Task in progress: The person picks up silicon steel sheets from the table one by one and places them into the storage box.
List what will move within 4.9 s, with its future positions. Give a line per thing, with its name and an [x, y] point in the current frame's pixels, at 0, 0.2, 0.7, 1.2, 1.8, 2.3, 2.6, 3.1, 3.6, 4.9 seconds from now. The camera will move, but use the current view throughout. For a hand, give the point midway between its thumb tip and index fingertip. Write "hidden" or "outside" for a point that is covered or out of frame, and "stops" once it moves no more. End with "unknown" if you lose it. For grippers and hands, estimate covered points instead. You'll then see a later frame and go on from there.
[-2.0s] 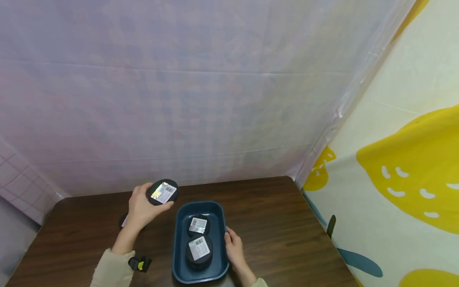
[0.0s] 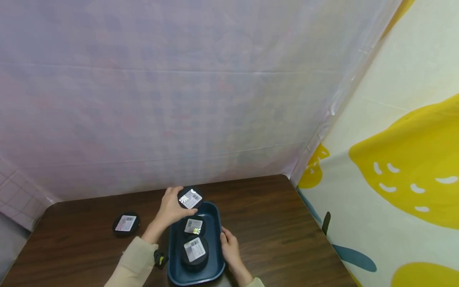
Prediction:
black round disc with white label: [190, 199] [190, 201] [191, 205] [193, 210] [194, 217] [194, 221] [194, 222] stops
left hand: [188, 198] [188, 200] [189, 205] [190, 211] [191, 217] [191, 221] [190, 222] [190, 220] [184, 215] [141, 218]

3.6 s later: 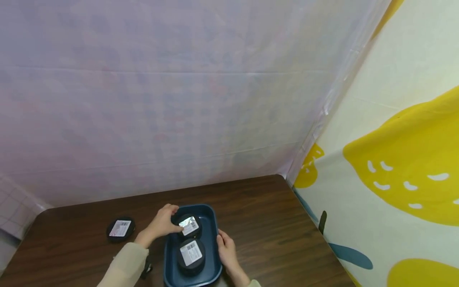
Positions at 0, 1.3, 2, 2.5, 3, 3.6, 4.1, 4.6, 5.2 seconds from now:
black round disc with white label: [120, 229] [120, 229] [120, 229] [118, 230] [119, 230] [118, 224] [117, 212] [118, 205] [119, 198]
left hand: [180, 218] [136, 222] [116, 230] [115, 232] [117, 232] [117, 226] [117, 213] [119, 206] [120, 198]

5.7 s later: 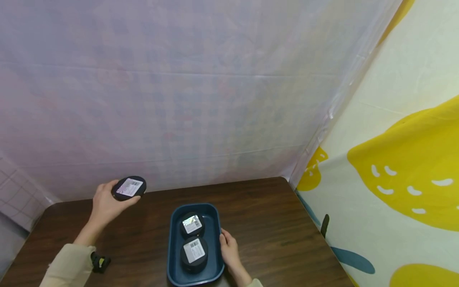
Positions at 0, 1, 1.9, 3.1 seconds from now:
black round disc with white label: [129, 188] [152, 188] [181, 191] [193, 196]
left hand: [127, 190] [150, 190] [179, 191] [191, 195]

